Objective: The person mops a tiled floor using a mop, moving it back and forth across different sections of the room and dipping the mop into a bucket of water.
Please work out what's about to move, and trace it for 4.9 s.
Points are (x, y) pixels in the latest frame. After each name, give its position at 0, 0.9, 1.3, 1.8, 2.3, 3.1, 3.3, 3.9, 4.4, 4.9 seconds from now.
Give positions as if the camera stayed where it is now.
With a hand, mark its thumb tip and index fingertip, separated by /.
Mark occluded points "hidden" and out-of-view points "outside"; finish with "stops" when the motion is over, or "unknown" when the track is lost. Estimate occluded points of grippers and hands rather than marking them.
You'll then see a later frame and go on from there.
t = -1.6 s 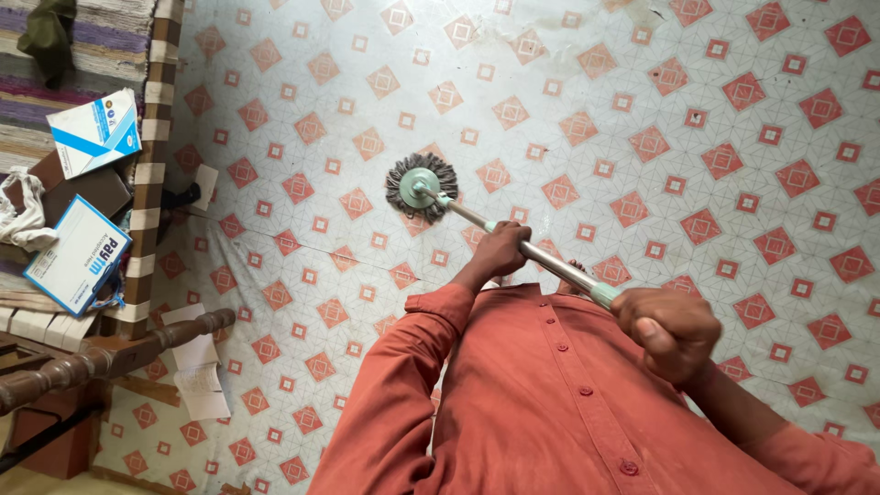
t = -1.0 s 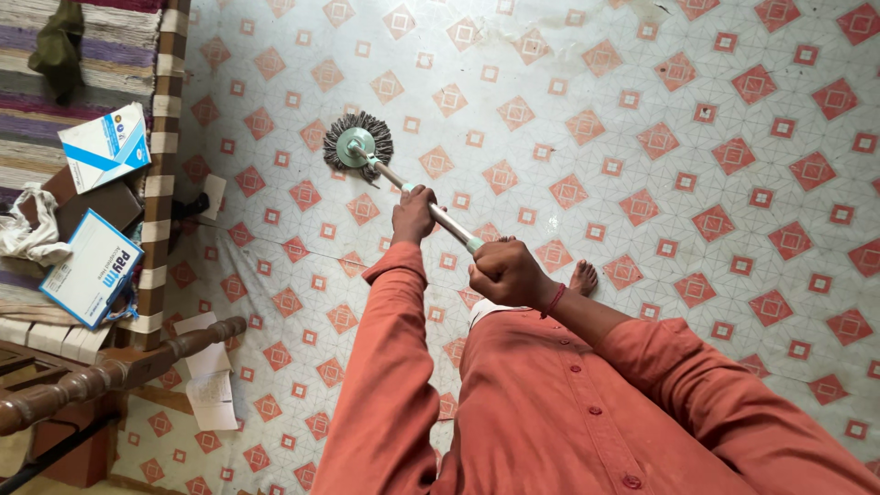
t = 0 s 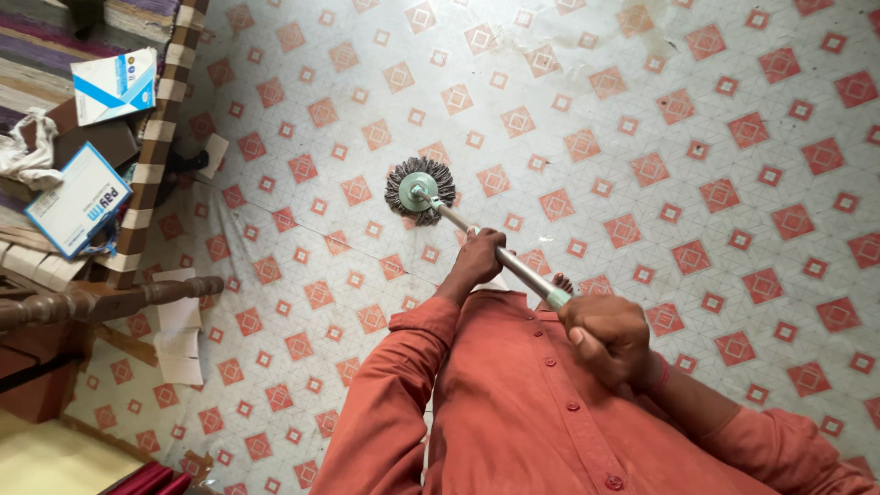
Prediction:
spin mop with green head and metal handle: (466, 227) (335, 120) (364, 149) (375, 159) (291, 67) (265, 58) (287, 83) (271, 64) (228, 15) (237, 46)
left hand: (510, 250)/(501, 248) (388, 159)/(378, 154) (424, 187)/(412, 181) (422, 200)/(427, 197) (356, 118)/(350, 114) (339, 114)/(331, 112) (357, 139)/(356, 137) (340, 123)/(347, 120) (288, 68)/(291, 66) (304, 95)/(302, 94)
right hand: (577, 328)/(599, 351) (372, 183)/(393, 195) (420, 224)/(439, 237) (431, 229)/(450, 249) (324, 111)/(344, 122) (285, 111)/(307, 123) (308, 123)/(331, 146) (295, 71)/(304, 104) (252, 28)/(266, 51) (269, 68)/(286, 89)

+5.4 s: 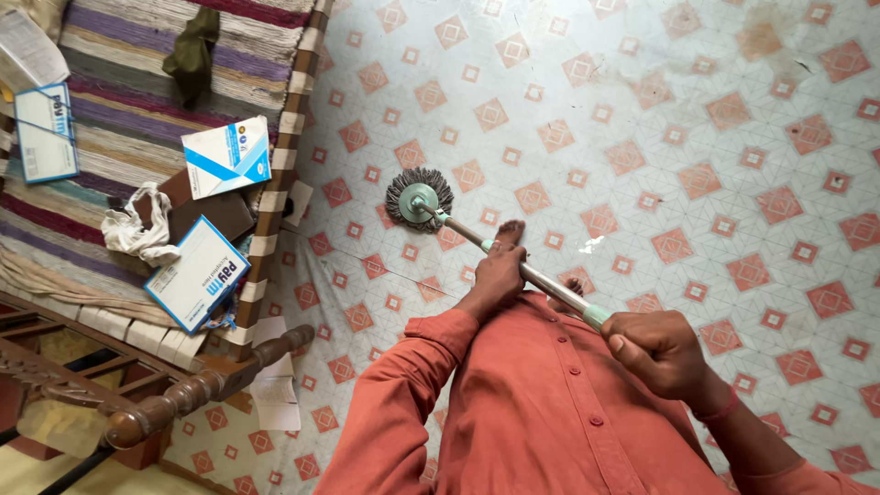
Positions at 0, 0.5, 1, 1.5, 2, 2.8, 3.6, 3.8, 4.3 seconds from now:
spin mop with green head and metal handle: (483, 243) (418, 193) (322, 136) (369, 183) (402, 227) (288, 148) (394, 215) (409, 223) (366, 193)
left hand: (517, 267)/(523, 257) (462, 218)/(467, 203) (367, 168)/(370, 162) (421, 209)/(420, 201) (458, 258)/(460, 246) (329, 183)/(333, 176) (445, 243)/(455, 219) (464, 257)/(467, 243) (427, 228)/(433, 220)
right hand: (614, 335)/(643, 357) (521, 252)/(536, 268) (375, 179)/(398, 188) (445, 247)/(466, 258) (493, 306)/(524, 321) (322, 197)/(344, 200) (483, 291)/(515, 305) (498, 303)/(531, 324) (429, 250)/(455, 270)

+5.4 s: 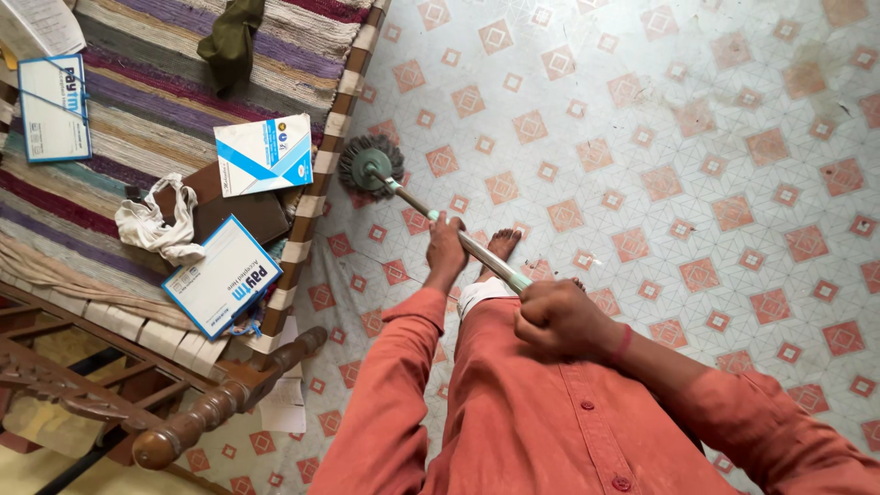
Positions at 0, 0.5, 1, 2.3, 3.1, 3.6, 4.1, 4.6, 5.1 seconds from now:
spin mop with green head and metal handle: (429, 213) (502, 268) (444, 203) (496, 244) (400, 169) (419, 188) (521, 245) (508, 239) (431, 166)
left hand: (465, 236)/(463, 229) (529, 284)/(533, 271) (478, 231)/(477, 223) (539, 266)/(529, 258) (429, 197)/(433, 188) (449, 223)/(453, 212) (546, 277)/(549, 268) (535, 273)/(540, 269) (456, 202)/(459, 195)
right hand: (519, 317)/(549, 326) (624, 398)/(655, 420) (540, 305)/(562, 319) (621, 355)/(657, 378) (471, 250)/(497, 257) (499, 289)/(520, 298) (644, 371)/(678, 394) (632, 363)/(668, 390) (495, 257)/(519, 276)

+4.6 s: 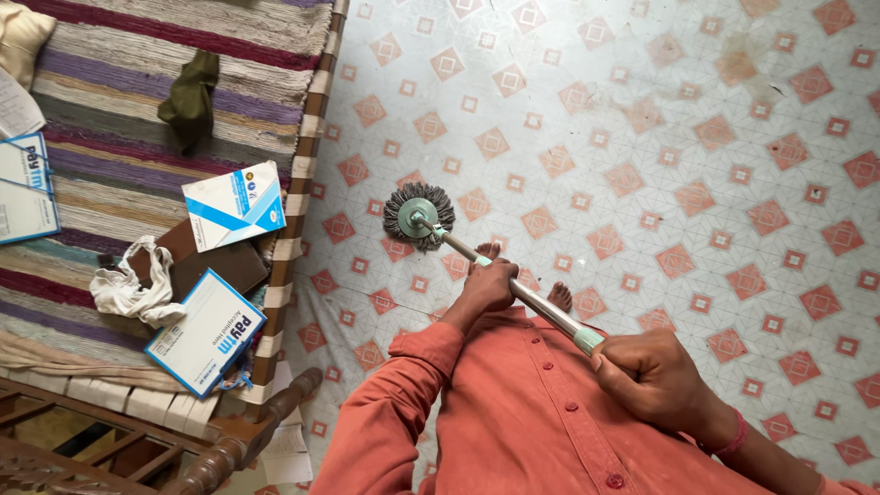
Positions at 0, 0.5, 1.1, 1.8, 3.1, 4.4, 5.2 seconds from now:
spin mop with green head and metal handle: (476, 257) (394, 197) (394, 207) (486, 252) (440, 207) (442, 110) (419, 301)
left hand: (510, 285)/(514, 280) (426, 226)/(428, 219) (428, 234)/(426, 225) (518, 275)/(517, 269) (469, 232)/(466, 227) (446, 162)/(450, 157) (421, 341)/(430, 334)
right hand: (600, 361)/(637, 382) (462, 277)/(487, 292) (462, 305)/(487, 311) (597, 364)/(636, 379) (523, 307)/(547, 318) (446, 203)/(461, 229) (377, 475)/outside

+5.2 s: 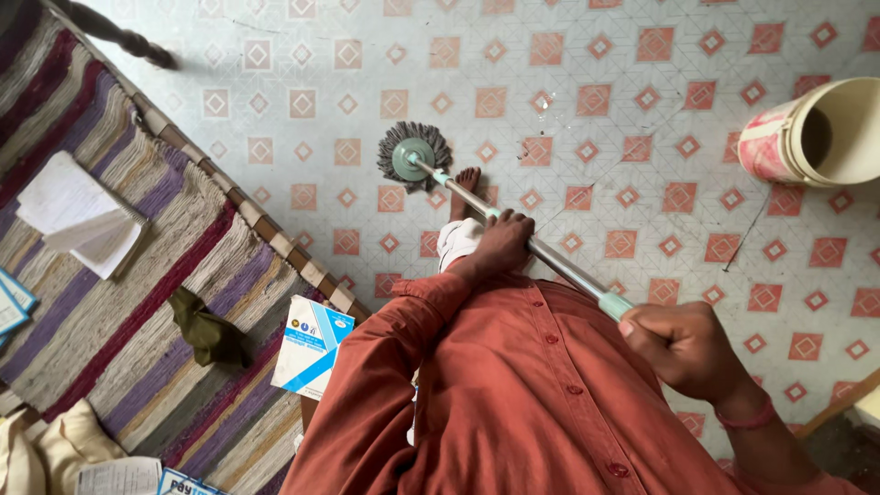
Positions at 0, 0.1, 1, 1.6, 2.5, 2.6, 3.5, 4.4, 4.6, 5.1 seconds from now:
spin mop with green head and metal handle: (488, 210) (493, 217) (336, 100) (384, 149) (415, 164) (401, 151) (388, 136) (419, 163) (392, 140) (338, 76)
left hand: (528, 245)/(527, 233) (532, 254)/(534, 242) (379, 142)/(380, 134) (443, 184)/(435, 180) (456, 210)/(458, 204) (446, 195)/(449, 188) (436, 178)/(433, 167) (462, 214)/(468, 209) (439, 192)/(445, 186) (378, 122)/(382, 117)
right hand: (627, 321)/(661, 347) (637, 335)/(673, 363) (379, 188)/(409, 201) (443, 255)/(476, 276) (503, 280)/(516, 307) (483, 262)/(503, 289) (458, 240)/(484, 257) (500, 281)/(524, 310) (450, 244)/(478, 272) (367, 162)/(387, 181)

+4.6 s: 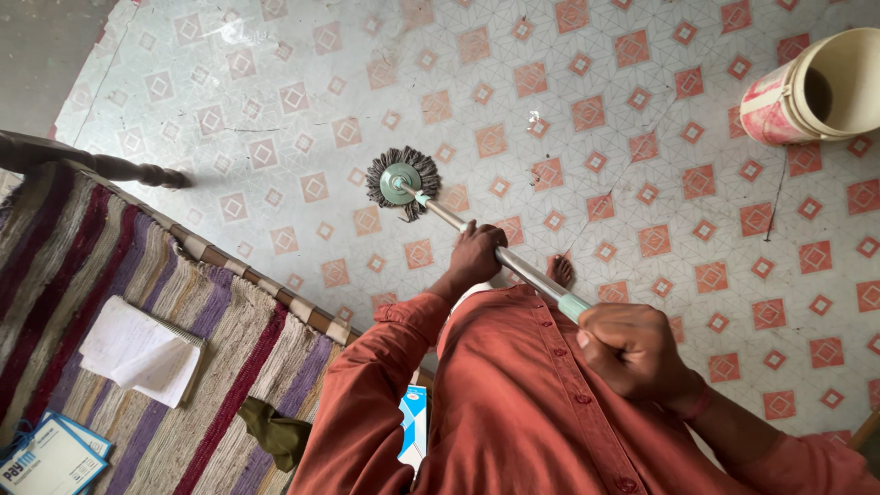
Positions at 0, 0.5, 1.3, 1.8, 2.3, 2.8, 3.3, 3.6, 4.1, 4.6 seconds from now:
spin mop with green head and metal handle: (461, 226) (385, 175) (472, 237) (476, 227) (429, 193) (381, 175) (464, 225) (479, 231) (420, 194) (379, 153)
left hand: (499, 253)/(503, 246) (416, 198)/(418, 192) (505, 263)/(505, 243) (512, 259)/(512, 248) (470, 222)/(467, 213) (411, 202)/(412, 193) (500, 256)/(503, 246) (515, 263)/(520, 260) (457, 222)/(460, 216) (422, 181)/(411, 178)
right hand: (584, 332)/(620, 353) (454, 259)/(476, 270) (595, 348)/(637, 361) (614, 328)/(642, 348) (539, 275)/(564, 298) (455, 261)/(480, 269) (579, 341)/(624, 357) (604, 348)/(637, 368) (518, 286)/(541, 303) (445, 228)/(472, 246)

